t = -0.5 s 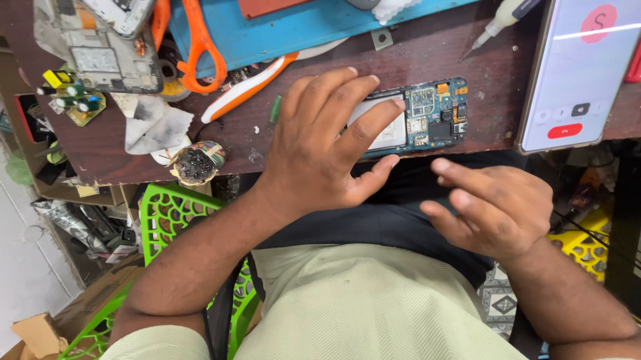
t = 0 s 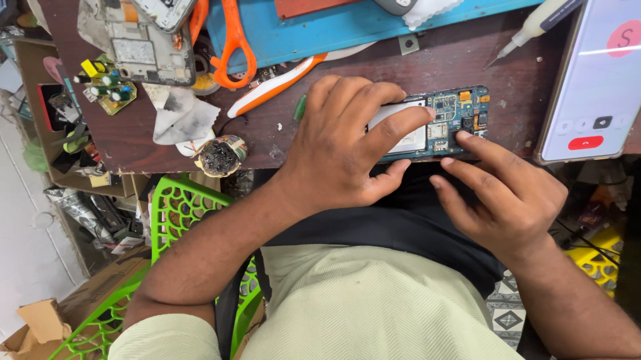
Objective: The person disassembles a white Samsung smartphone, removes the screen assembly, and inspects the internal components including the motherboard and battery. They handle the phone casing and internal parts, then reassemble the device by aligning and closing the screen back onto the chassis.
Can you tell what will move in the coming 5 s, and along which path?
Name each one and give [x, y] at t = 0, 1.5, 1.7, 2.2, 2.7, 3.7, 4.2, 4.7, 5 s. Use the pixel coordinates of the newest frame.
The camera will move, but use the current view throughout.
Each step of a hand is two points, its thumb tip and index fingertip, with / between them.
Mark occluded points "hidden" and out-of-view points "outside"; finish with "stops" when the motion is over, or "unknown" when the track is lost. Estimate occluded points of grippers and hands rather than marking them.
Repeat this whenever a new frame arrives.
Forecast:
opened smartphone with exposed motherboard: [418, 127] [412, 124] [412, 125] [416, 140] [431, 176] [432, 187] [436, 186] stops
left hand: [399, 163]/[421, 116] [397, 158]/[414, 115] [407, 172]/[419, 114] [403, 181]/[432, 130] [415, 188]/[421, 112] [418, 177]/[435, 120] [419, 175]/[435, 122] [412, 163]/[432, 122] [410, 165]/[431, 121]
right hand: [436, 171]/[450, 160] [423, 211]/[442, 207] [423, 214]/[424, 181] [417, 193]/[401, 185] [433, 198]/[424, 187] [454, 197]/[436, 190] [465, 187]/[441, 182] [470, 186]/[445, 186] [469, 186]/[446, 188]

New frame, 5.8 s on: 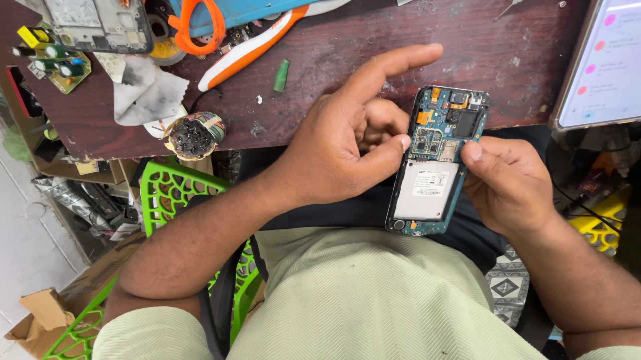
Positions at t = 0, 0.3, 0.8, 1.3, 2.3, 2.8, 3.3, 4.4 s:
opened smartphone with exposed motherboard: [438, 161] [437, 160] [436, 160] [438, 158] [438, 159] [439, 158] [439, 157] [446, 128]
left hand: [399, 145]/[426, 48] [401, 143]/[425, 56] [409, 155]/[430, 57] [407, 154]/[424, 64] [407, 155]/[435, 63] [410, 155]/[438, 57] [412, 154]/[439, 57] [418, 131]/[424, 44]
right hand: [477, 147]/[441, 151] [478, 147]/[442, 151] [466, 160]/[440, 161] [604, 163]/[596, 120] [615, 120]/[619, 100] outside [621, 103]/outside [491, 178]/[511, 84]

